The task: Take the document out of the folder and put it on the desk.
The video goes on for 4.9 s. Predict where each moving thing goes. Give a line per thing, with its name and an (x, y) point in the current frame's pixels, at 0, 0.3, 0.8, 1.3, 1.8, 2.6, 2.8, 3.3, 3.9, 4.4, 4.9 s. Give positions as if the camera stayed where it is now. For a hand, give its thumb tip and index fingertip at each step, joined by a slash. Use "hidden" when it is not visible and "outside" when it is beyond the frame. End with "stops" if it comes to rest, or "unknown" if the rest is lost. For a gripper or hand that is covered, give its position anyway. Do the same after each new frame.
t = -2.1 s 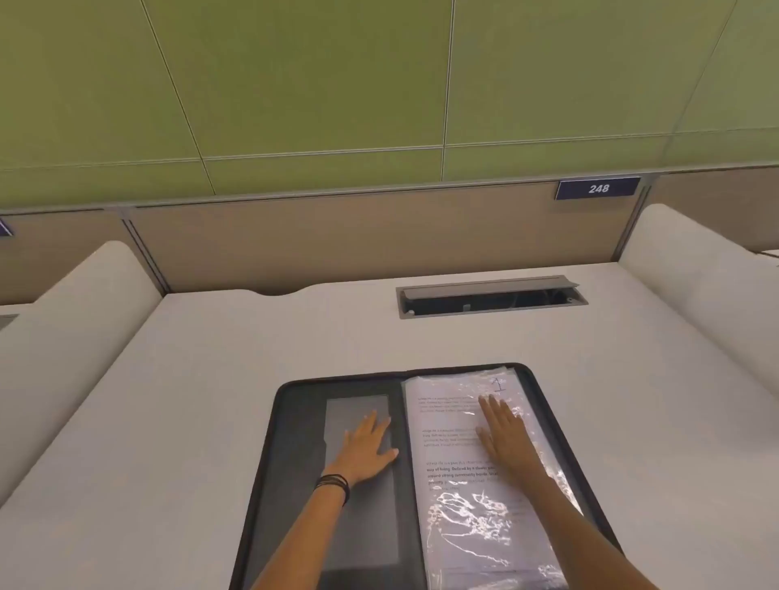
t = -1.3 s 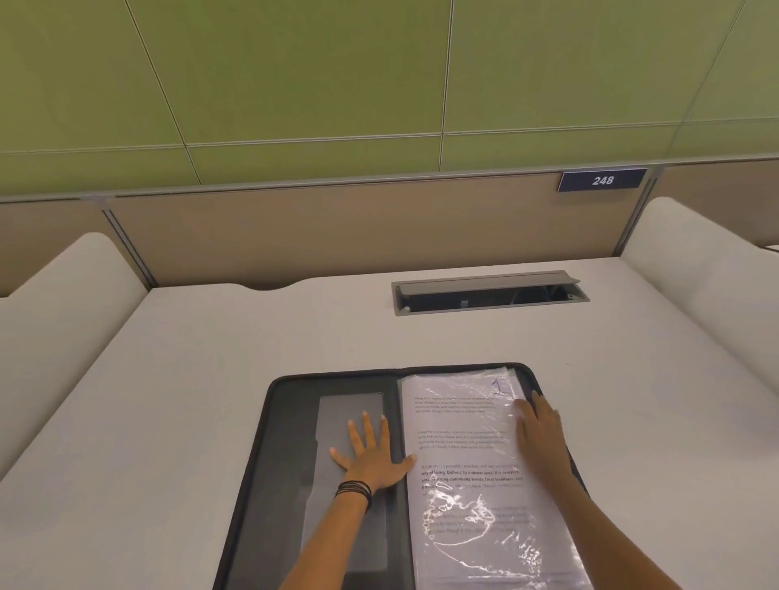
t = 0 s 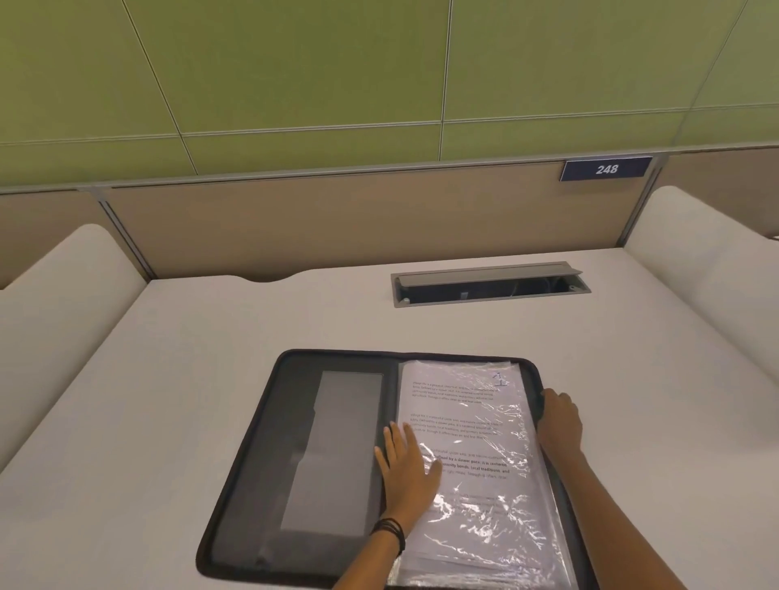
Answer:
black zip folder: (392, 462) (386, 461) (375, 435) (364, 427) (362, 424) (346, 409) (345, 412) (337, 422) stops
printed sheet marked 1: (470, 465) (470, 465) (470, 465) (470, 465) (470, 465) (470, 465) (470, 465) (470, 465) (470, 465) (470, 465) (315, 503)
left hand: (451, 447)/(400, 420) (454, 433)/(397, 419) (448, 430)/(394, 397) (429, 442)/(388, 398) (428, 441)/(393, 418) (379, 432)/(362, 407) (375, 437)/(360, 411) (417, 455)/(396, 417) (424, 453)/(405, 418) (417, 456)/(390, 419) (412, 453)/(391, 418)
right hand: (552, 416)/(546, 406) (559, 434)/(550, 425) (549, 460)/(540, 466) (529, 439)/(521, 439) (511, 416)/(526, 401) (480, 464)/(490, 466) (472, 483)/(482, 482) (467, 509)/(469, 510) (441, 454)/(435, 452) (437, 453)/(431, 445) (437, 455)/(430, 456)

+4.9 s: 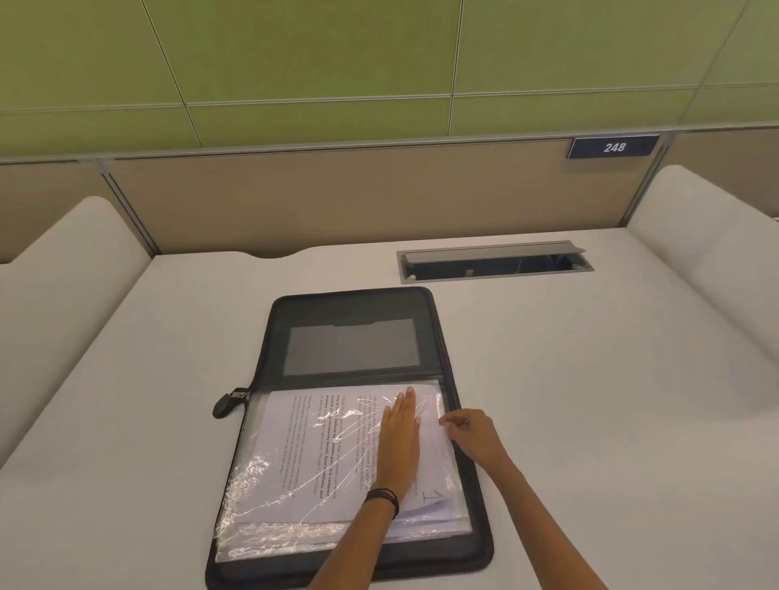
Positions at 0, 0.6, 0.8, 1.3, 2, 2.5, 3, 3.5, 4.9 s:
printed sheet marked 1: (349, 451) (351, 450) (355, 453) (405, 458) (488, 456) (551, 448) (610, 419) (605, 370) (568, 323)
left hand: (427, 417)/(402, 387) (435, 421)/(417, 386) (436, 417)/(420, 384) (440, 428)/(427, 397) (470, 428)/(465, 405) (495, 437)/(506, 413) (505, 435)/(523, 399) (561, 423)/(521, 370) (468, 417)/(428, 373)
right hand: (446, 422)/(439, 424) (437, 424)/(442, 431) (439, 423)/(443, 429) (483, 414)/(485, 430) (561, 413)/(561, 424) (623, 400)/(620, 408) (654, 375)/(647, 385) (574, 384)/(576, 373) (549, 360)/(553, 345)

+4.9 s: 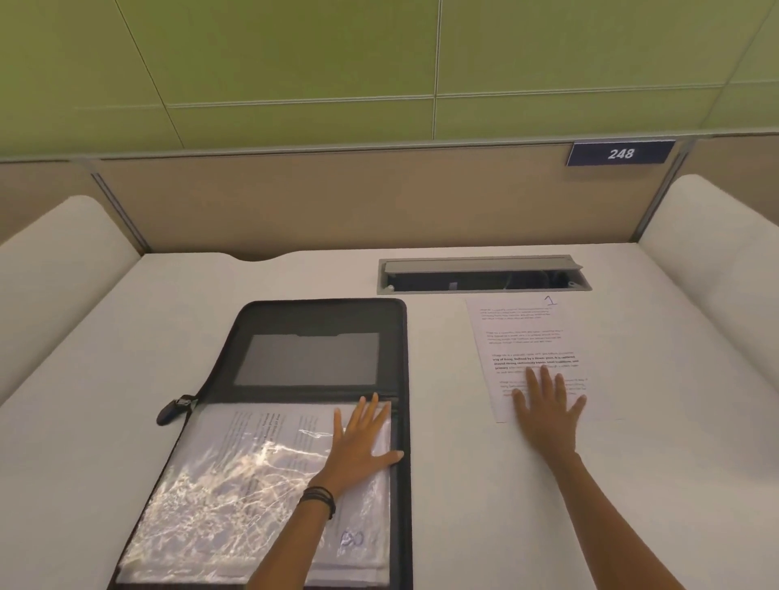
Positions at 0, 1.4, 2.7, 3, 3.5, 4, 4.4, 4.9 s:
clear plastic sleeve: (274, 480) (282, 472) (298, 391) (296, 365) (301, 351) stops
left hand: (405, 451)/(379, 394) (244, 499)/(222, 425) (134, 374)/(183, 375) (163, 361)/(198, 352) (270, 388)/(270, 378) (362, 433)/(360, 409) (364, 455)/(357, 403) (348, 448)/(356, 404)
right hand: (517, 390)/(529, 372) (383, 427)/(379, 416) (392, 373)/(379, 369) (395, 366)/(398, 357) (383, 407)/(391, 388) (394, 438)/(386, 424) (392, 446)/(385, 427) (389, 445)/(381, 437)

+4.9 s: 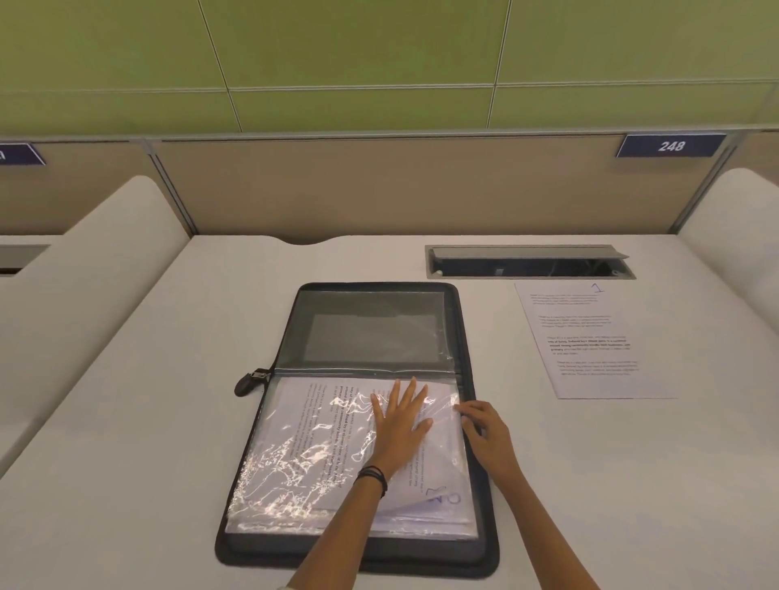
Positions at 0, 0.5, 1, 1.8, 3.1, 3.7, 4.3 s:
printed sheet marked 8: (359, 444) (359, 440) (361, 441) (363, 443) (460, 453) (561, 466) (588, 434)
left hand: (437, 416)/(425, 379) (426, 407)/(417, 375) (425, 406)/(422, 377) (430, 410)/(422, 378) (463, 406)/(460, 377) (516, 410)/(507, 378) (514, 375)/(512, 373)
right hand: (459, 417)/(453, 410) (455, 419)/(456, 430) (461, 422)/(463, 431) (449, 425)/(455, 437) (544, 420)/(543, 422) (660, 449)/(653, 448) (719, 436)/(704, 422)

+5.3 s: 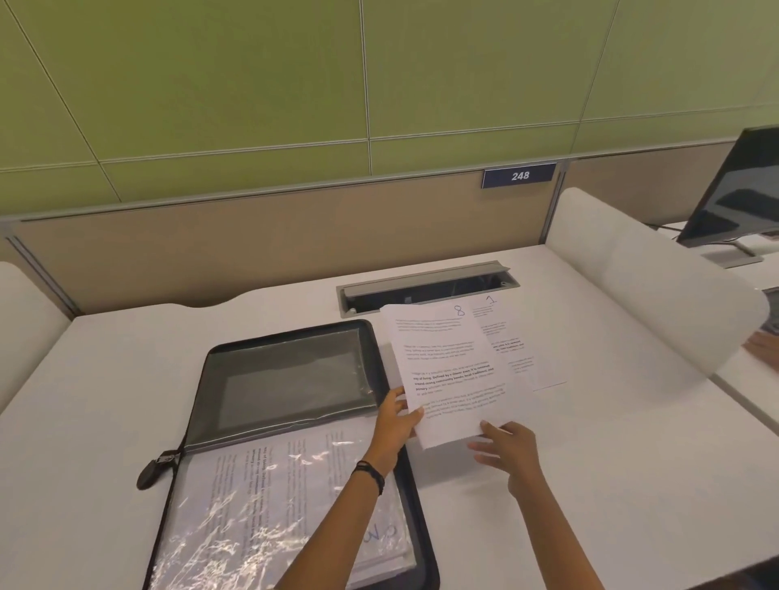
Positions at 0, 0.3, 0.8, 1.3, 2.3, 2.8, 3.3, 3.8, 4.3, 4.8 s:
printed sheet marked 8: (449, 369) (471, 372) (480, 354) (465, 343) (468, 352) stops
clear plastic sleeve: (278, 509) (278, 509) (278, 509) (278, 509) (278, 509) (281, 508) (268, 476) (273, 370) (284, 380) (284, 380)
left hand: (423, 407)/(411, 389) (408, 416)/(399, 394) (374, 446)/(360, 430) (367, 449)/(352, 419) (379, 517)/(366, 445) (372, 523)/(378, 493) (341, 443)/(342, 437) (331, 424)/(337, 418) (336, 460)/(343, 442) (351, 471)/(343, 437)
right hand: (481, 422)/(485, 432) (501, 421)/(505, 429) (513, 396)/(513, 402) (491, 385)/(492, 388) (399, 457)/(397, 464) (392, 458)/(393, 463) (365, 440)/(358, 442) (375, 367)/(361, 356) (377, 377)/(371, 366) (389, 435)/(385, 417)

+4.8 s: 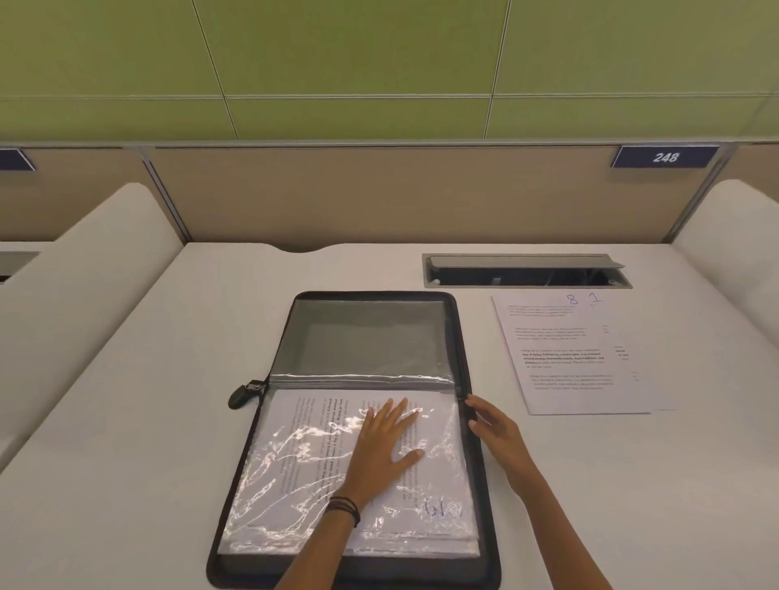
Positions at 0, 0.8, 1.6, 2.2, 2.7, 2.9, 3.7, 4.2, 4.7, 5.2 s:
printed sheet marked 3: (357, 459) (357, 459) (355, 457) (357, 460) (388, 460) (391, 459) (482, 467) (560, 467) (574, 413) (526, 359)
left hand: (424, 445)/(418, 409) (405, 426)/(413, 405) (408, 429)/(413, 404) (415, 434)/(415, 405) (426, 431)/(429, 406) (435, 429)/(441, 406) (475, 399)/(475, 378) (526, 411)/(514, 391) (510, 360)/(510, 364) (468, 373)/(467, 364)
right hand: (466, 419)/(463, 399) (456, 427)/(454, 428) (431, 433)/(447, 437) (437, 437)/(449, 448) (489, 431)/(493, 441) (480, 427)/(483, 439) (579, 443)/(574, 446) (679, 462)/(670, 461) (714, 442)/(706, 431) (564, 421)/(550, 434)

